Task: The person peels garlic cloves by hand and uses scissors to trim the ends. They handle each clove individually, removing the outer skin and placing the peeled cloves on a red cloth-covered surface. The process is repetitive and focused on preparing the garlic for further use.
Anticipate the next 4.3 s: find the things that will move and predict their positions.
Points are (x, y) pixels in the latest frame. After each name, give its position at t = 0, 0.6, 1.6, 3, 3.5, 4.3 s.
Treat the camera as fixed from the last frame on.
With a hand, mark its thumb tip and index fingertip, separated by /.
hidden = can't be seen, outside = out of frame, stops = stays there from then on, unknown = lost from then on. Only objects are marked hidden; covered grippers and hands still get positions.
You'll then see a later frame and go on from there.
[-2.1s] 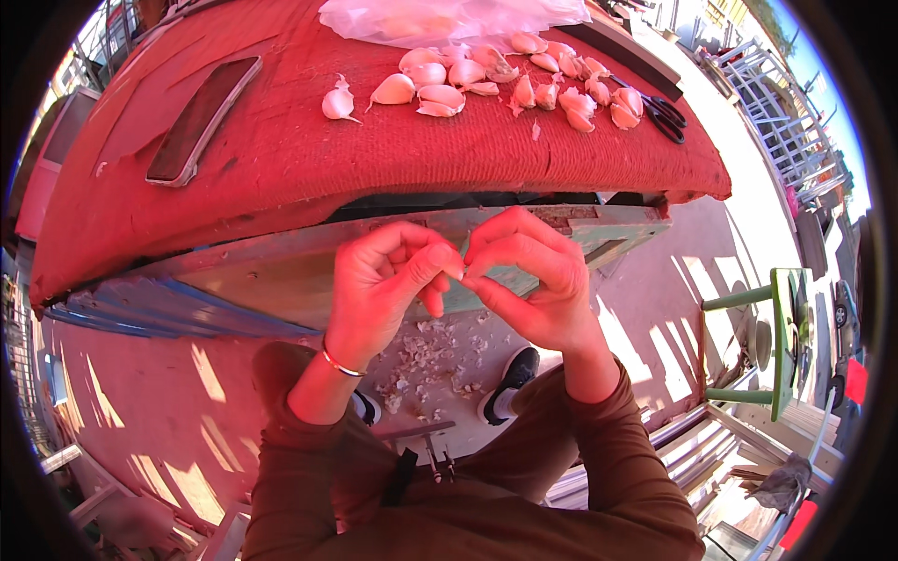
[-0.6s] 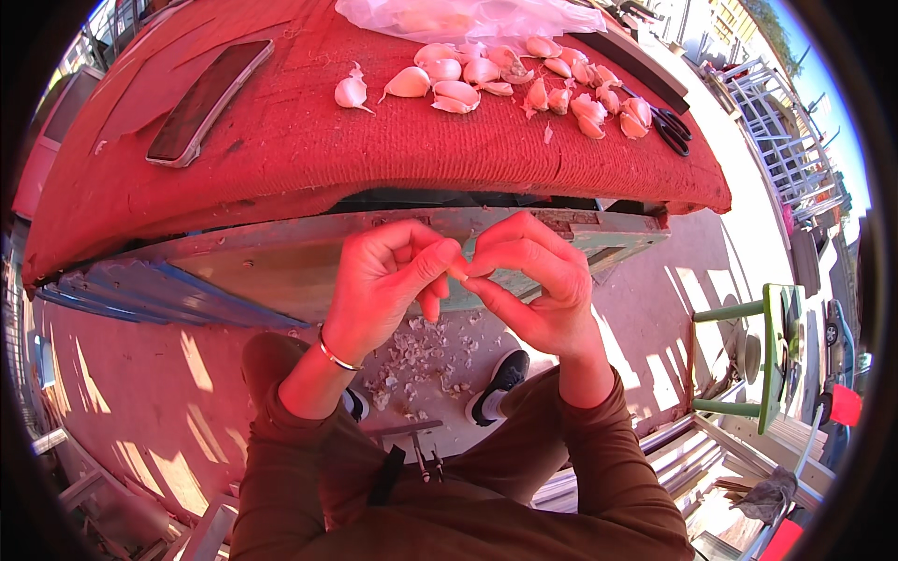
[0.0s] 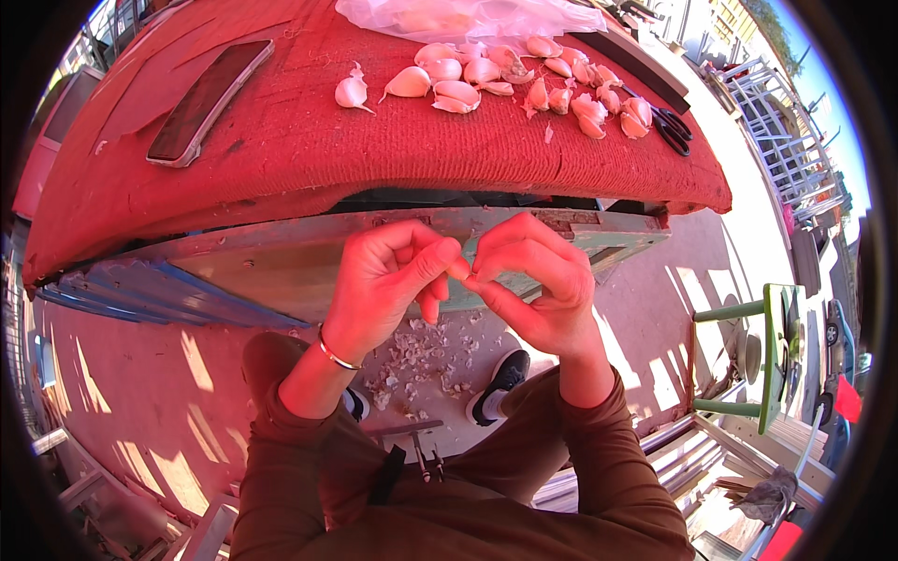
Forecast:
plump garlic clove: (459, 268) (456, 258) (458, 262) (459, 264) (460, 262) (454, 247)
left hand: (449, 242)/(452, 265) (444, 241)/(453, 237) (440, 239)/(454, 252) (443, 240)/(451, 256) (441, 240)/(452, 257) (436, 242)/(442, 222)
right hand: (472, 287)/(483, 271) (484, 267)/(489, 255) (474, 282)/(479, 262) (471, 284)/(484, 259) (471, 283)/(481, 263) (483, 280)/(488, 251)

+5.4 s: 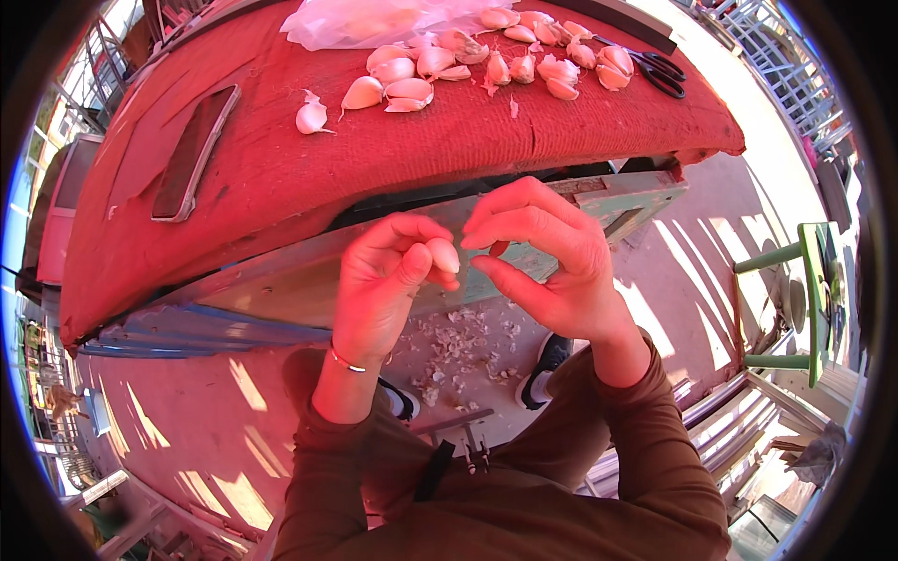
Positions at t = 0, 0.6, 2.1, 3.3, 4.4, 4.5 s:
plump garlic clove: (442, 255) (453, 257) (446, 262) (412, 272) hidden hidden
left hand: (418, 247)/(438, 233) (423, 246)/(452, 238) (414, 253)/(444, 234) (391, 302)/(385, 249) (486, 23)/(484, 13) (505, 40)/(503, 29)
right hand: (482, 267)/(473, 240) (473, 273)/(470, 257) (473, 278)/(465, 254) (512, 215)/(524, 201) (638, 166)/(639, 153) (641, 166)/(643, 150)

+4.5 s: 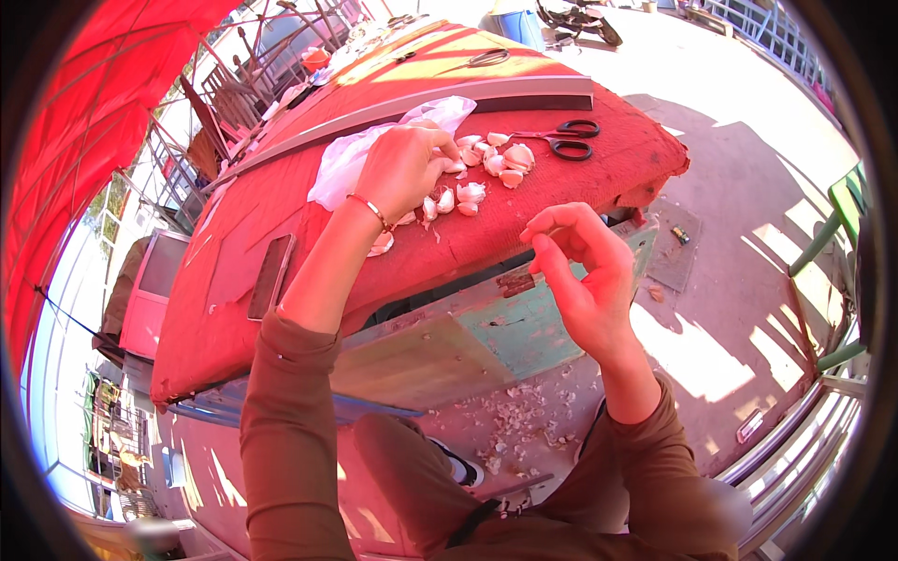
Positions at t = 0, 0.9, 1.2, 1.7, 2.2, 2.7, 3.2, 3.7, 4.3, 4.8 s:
slender garlic clove: hidden (419, 138) (445, 248) (439, 313) (433, 324) (434, 333) (436, 328) (443, 310) (435, 326) (434, 327)
small unpeeled garlic clove: hidden (419, 138) (445, 248) (435, 312) (428, 322) (427, 333) (424, 326) (329, 277) (337, 280) (337, 280)
left hand: (453, 166)/(452, 155) (407, 127)/(423, 131) (420, 243)/(435, 230) (445, 314)/(439, 299) (424, 324)/(424, 305) (428, 341)/(420, 328) (426, 334)/(418, 316) (334, 281)/(322, 272) (427, 335)/(427, 321) (433, 337)/(424, 332)
right hand: (541, 241)/(536, 229) (534, 239)/(533, 232) (489, 278)/(496, 259) (464, 312)/(462, 304) (448, 331)/(440, 317) (435, 344)/(431, 328) (439, 331)/(436, 319) (446, 313)/(444, 297) (446, 330)/(437, 320) (446, 328)/(432, 320)

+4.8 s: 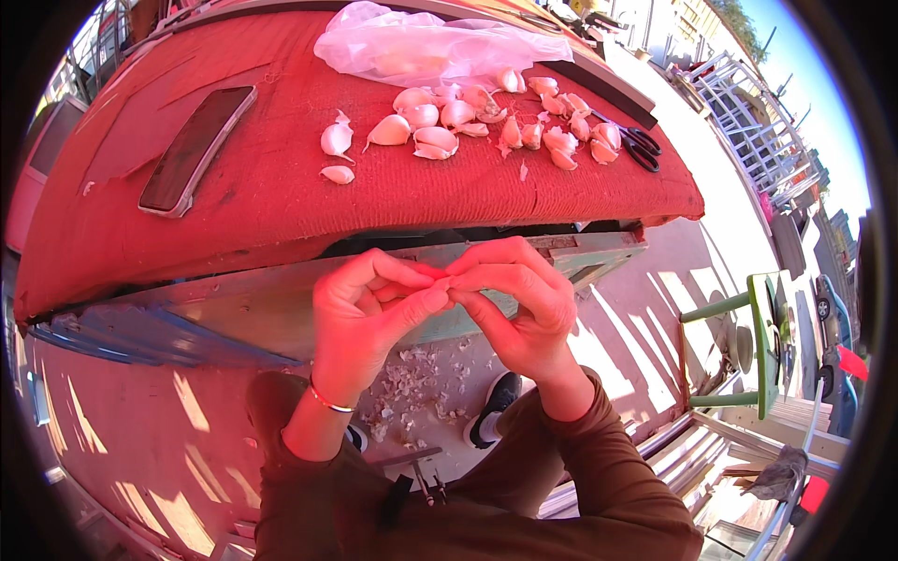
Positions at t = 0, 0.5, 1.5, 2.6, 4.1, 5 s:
slender garlic clove: (443, 283) (444, 281) (420, 255) (451, 281) stops
left hand: (435, 295)/(420, 286) (436, 292)/(419, 287) (404, 264)/(407, 245) (437, 281)/(441, 275) (419, 276)/(434, 267) (431, 283)/(429, 267)
right hand: (458, 288)/(457, 276) (457, 291)/(463, 281) (445, 322)/(449, 310) (455, 291)/(467, 279) (451, 296)/(466, 278) (452, 295)/(464, 272)

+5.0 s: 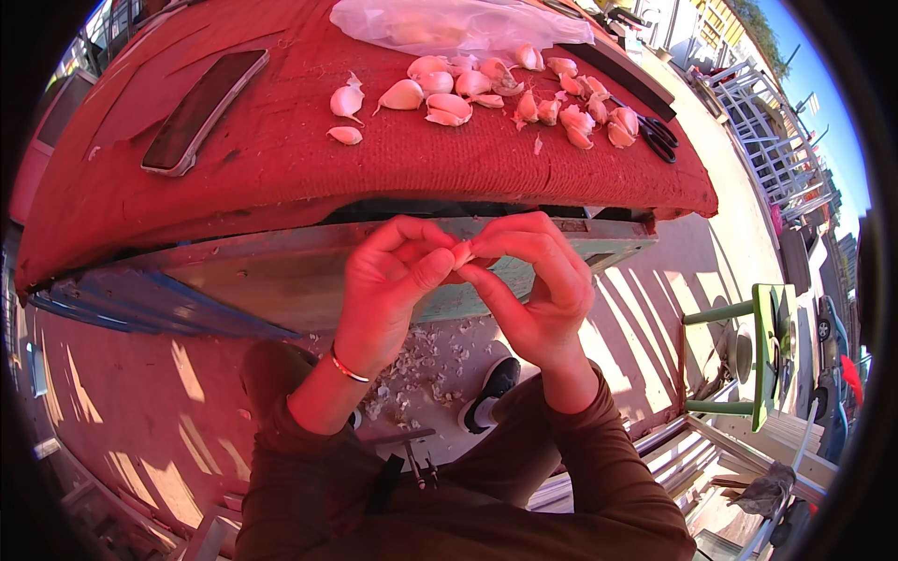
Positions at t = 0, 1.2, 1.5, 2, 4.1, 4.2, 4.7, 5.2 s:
slender garlic clove: (460, 254) (445, 246) (440, 244) (451, 247) (444, 247) (442, 244) (442, 240) (461, 253)
left hand: (444, 255)/(442, 239) (440, 250)/(445, 235) (418, 230)/(445, 234) (435, 239)/(446, 250) (428, 240)/(439, 235) (428, 237)/(436, 230) (425, 239)/(431, 228) (451, 258)/(454, 239)
right hand: (464, 270)/(479, 246) (472, 287)/(488, 286) (484, 264)/(492, 256) (462, 259)/(472, 244) (469, 268)/(479, 255) (475, 267)/(485, 255) (487, 252)/(498, 253) (477, 258)/(481, 244)

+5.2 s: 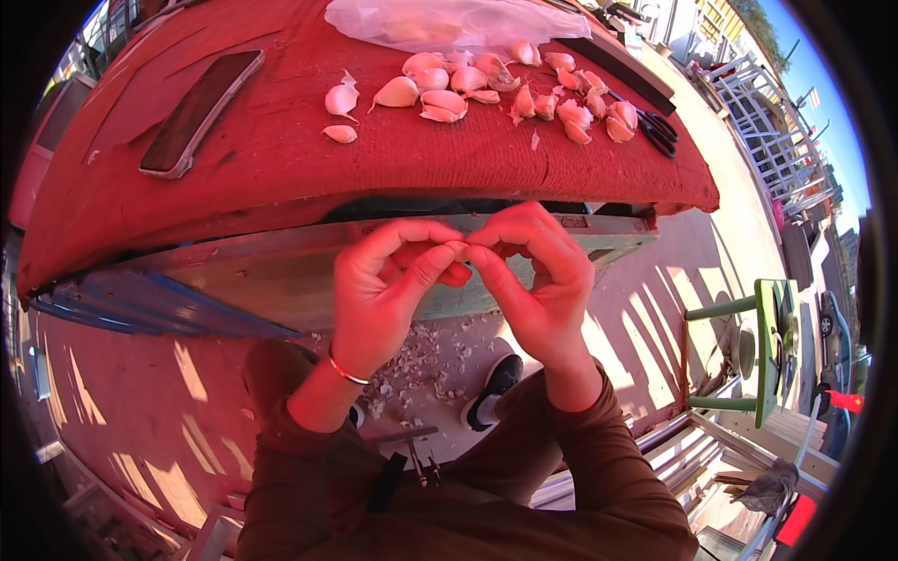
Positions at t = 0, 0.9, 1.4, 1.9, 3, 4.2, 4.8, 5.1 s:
left hand: (448, 255)/(450, 236) (442, 253)/(443, 231) (452, 260)/(445, 228) (455, 273)/(448, 246) (451, 269)/(447, 234) (443, 258)/(448, 233) (446, 270)/(451, 241) (439, 259)/(447, 237)
right hand: (473, 255)/(478, 240) (486, 251)/(489, 244) (477, 248)/(488, 237) (485, 263)/(492, 257) (480, 268)/(475, 249) (464, 287)/(469, 257) (479, 270)/(477, 256) (484, 268)/(487, 255)

